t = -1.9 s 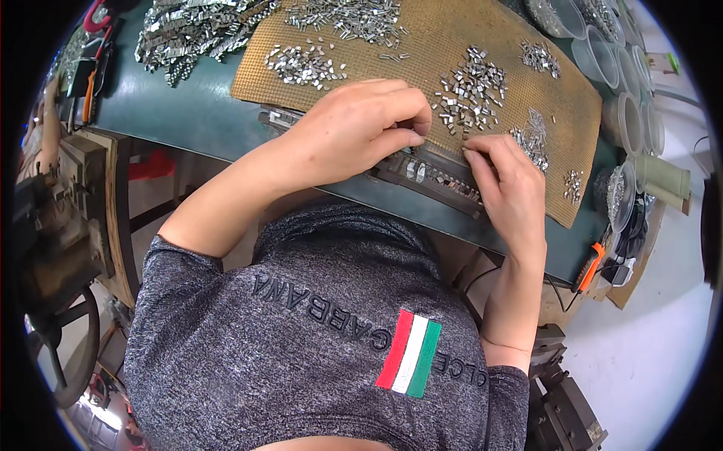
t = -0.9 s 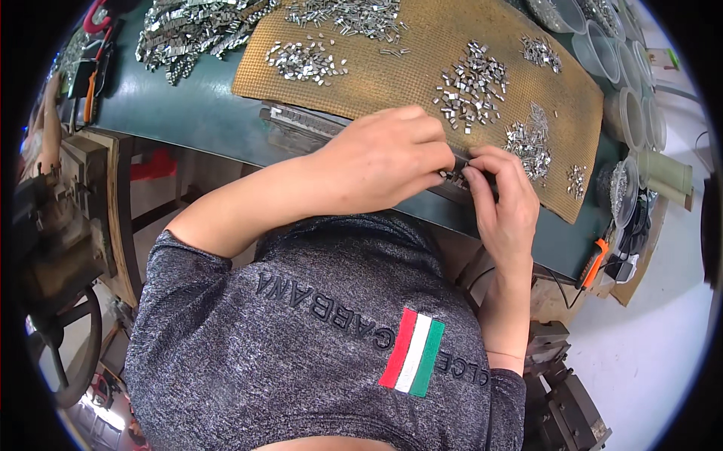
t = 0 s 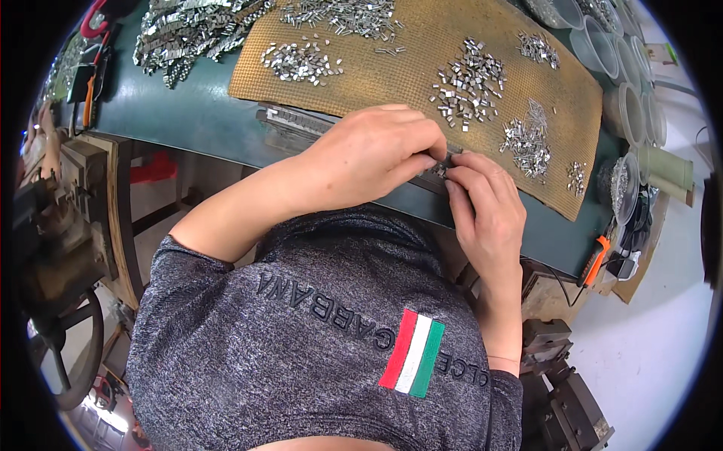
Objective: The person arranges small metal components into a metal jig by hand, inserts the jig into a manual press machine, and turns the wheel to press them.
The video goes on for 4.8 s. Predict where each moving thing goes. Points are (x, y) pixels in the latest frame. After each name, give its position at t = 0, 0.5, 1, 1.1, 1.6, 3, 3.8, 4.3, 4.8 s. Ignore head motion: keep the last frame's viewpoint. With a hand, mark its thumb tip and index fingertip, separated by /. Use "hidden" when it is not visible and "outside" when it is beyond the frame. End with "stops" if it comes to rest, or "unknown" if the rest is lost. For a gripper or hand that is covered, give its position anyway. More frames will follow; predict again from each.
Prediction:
long metal jig: (434, 177) (434, 177) (434, 177) (434, 177) (435, 173) (454, 183) (455, 190) (455, 183) (454, 179)
narrow metal jig cover bar: (298, 122) (298, 122) (298, 122) (298, 122) (336, 135) (446, 169) hidden hidden hidden
left hand: (426, 164)/(433, 150) (422, 162)/(431, 149) (420, 157)/(427, 148) (417, 157)/(426, 149) (315, 127)/(313, 106) (421, 172)/(438, 138) (410, 191)/(427, 157) (411, 184)/(426, 143) (412, 177)/(425, 143)
right hand: (449, 182)/(455, 171) (494, 193)/(497, 182) (489, 201)/(492, 192) (490, 199)/(494, 189) (471, 187)/(490, 177) (496, 218)/(510, 206) (546, 169)/(551, 149) (548, 62)/(551, 62) (546, 63)/(547, 62)

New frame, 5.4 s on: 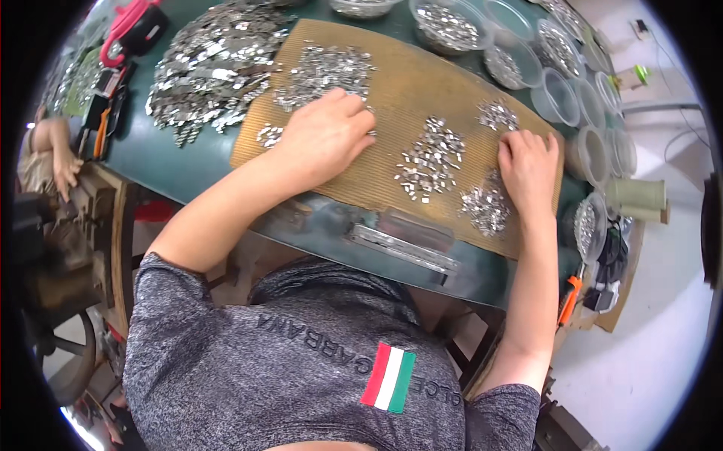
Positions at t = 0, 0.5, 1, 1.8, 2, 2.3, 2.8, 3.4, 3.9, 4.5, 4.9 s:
left hand: (367, 139)/(363, 128) (373, 136)/(370, 127) (369, 178)/(371, 168) (371, 193)/(378, 175) (381, 204)/(384, 196) (391, 241)/(398, 235) (387, 251)/(397, 247) (363, 158)/(366, 142) (365, 140)/(362, 132) (363, 172)/(367, 161) (370, 186)/(371, 177)
right hand: (504, 141)/(507, 140) (505, 152)/(509, 149) (449, 270)/(452, 264) (496, 255)/(500, 248) (508, 240)/(513, 240) (504, 242)/(508, 242) (506, 246)/(512, 242) (497, 252)/(498, 247) (442, 266)/(445, 260) (441, 267)/(442, 260) (444, 273)/(444, 262)

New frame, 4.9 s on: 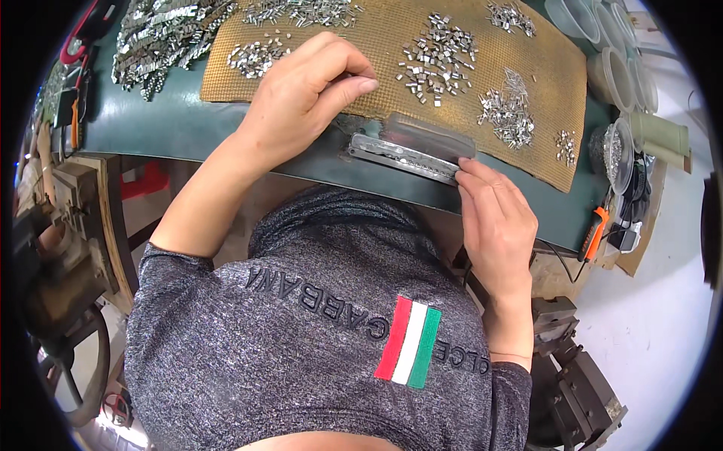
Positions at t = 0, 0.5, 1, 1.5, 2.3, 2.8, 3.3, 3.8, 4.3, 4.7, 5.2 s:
left hand: (364, 83)/(363, 73) (372, 105)/(382, 76) (386, 131)/(393, 120) (406, 164)/(414, 154) (393, 167)/(411, 148) (359, 102)/(366, 86) (328, 46)/(328, 35) (330, 33)/(329, 23) (344, 41)/(348, 28) (356, 61)/(352, 48) (357, 80)/(364, 57)
right hand: (467, 189)/(467, 175) (469, 184)/(474, 179) (482, 125)/(487, 122) (492, 131)/(497, 129) (457, 177)/(461, 170) (469, 182)/(471, 170) (521, 149)/(528, 150) (522, 162)/(527, 155) (518, 152)/(523, 151) (465, 180)/(474, 171) (456, 178)/(459, 171)

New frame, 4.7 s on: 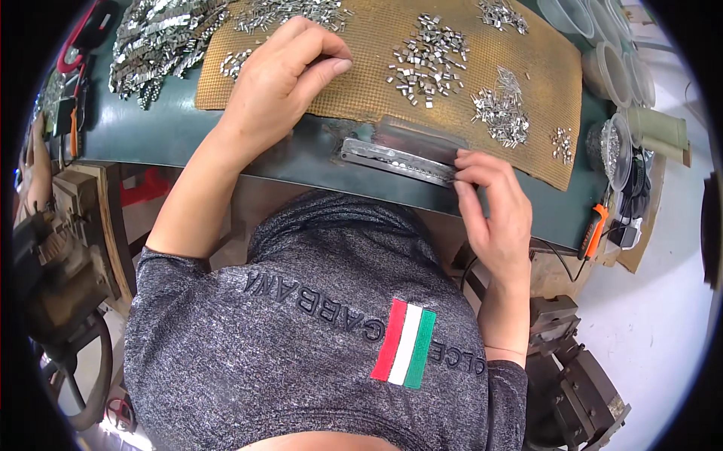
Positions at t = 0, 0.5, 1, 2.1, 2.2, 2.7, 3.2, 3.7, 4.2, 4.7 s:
left hand: (344, 66)/(339, 54) (345, 85)/(351, 62) (376, 130)/(381, 120) (393, 189)/(403, 169) (392, 187)/(405, 164) (298, 92)/(298, 72) (273, 16)/(271, 3) (347, 2)/outside (334, 13)/(336, 4) (352, 19)/(357, 12)
right hand: (458, 181)/(466, 172) (448, 180)/(451, 173) (444, 184)/(448, 171) outside outside outside (375, 1)/outside outside outside (462, 81)/(464, 74)

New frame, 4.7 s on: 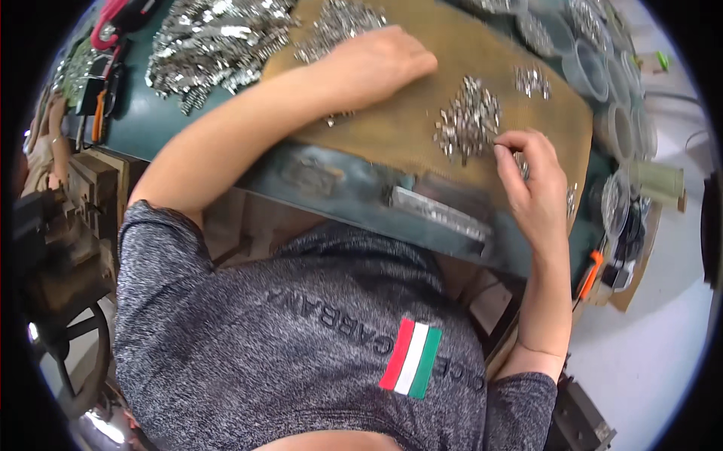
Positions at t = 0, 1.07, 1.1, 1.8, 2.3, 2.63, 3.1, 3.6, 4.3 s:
left hand: (410, 74)/(415, 67) (367, 84)/(372, 73) (368, 89)/(370, 79) (390, 93)/(390, 82) (390, 89)/(385, 81) (394, 115)/(396, 101) (445, 209)/(460, 194) (437, 204)/(441, 192) (447, 212)/(470, 197)
right hand: (498, 150)/(501, 145) (471, 195)/(470, 184) (467, 174)/(464, 162) (423, 103)/(428, 100) (471, 219)/(472, 215) (466, 224)/(465, 222) (467, 228)/(470, 212) (462, 223)/(464, 220) (462, 224)/(465, 207)

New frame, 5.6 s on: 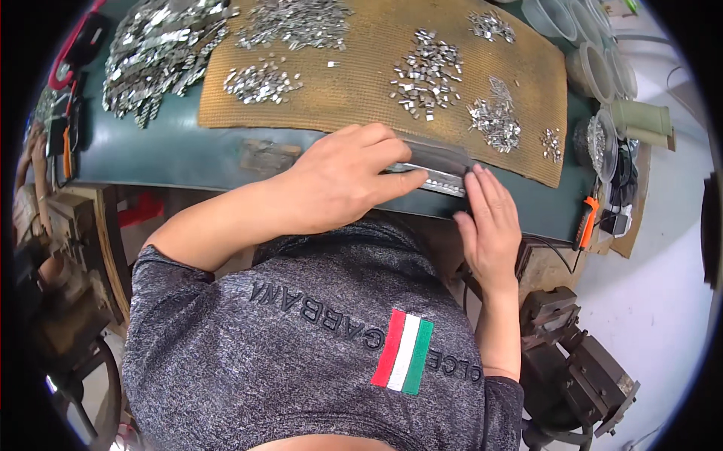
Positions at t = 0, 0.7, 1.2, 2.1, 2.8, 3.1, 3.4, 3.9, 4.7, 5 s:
long metal jig: (432, 179) (497, 221) (543, 341) (557, 334) (561, 328) (572, 322) (572, 323) (566, 322) stops
left hand: (384, 188)/(426, 174) (444, 194)/(472, 174) (550, 313)/(566, 317) (521, 334)/(535, 328) (527, 328)/(541, 320) (541, 328)/(550, 320) (542, 330)/(552, 322) (532, 331)/(560, 321) stops
right hand: (458, 211)/(468, 175) (485, 259)/(516, 232) (505, 353)/(525, 357) (478, 380)/(484, 381) outside outside outside outside outside outside

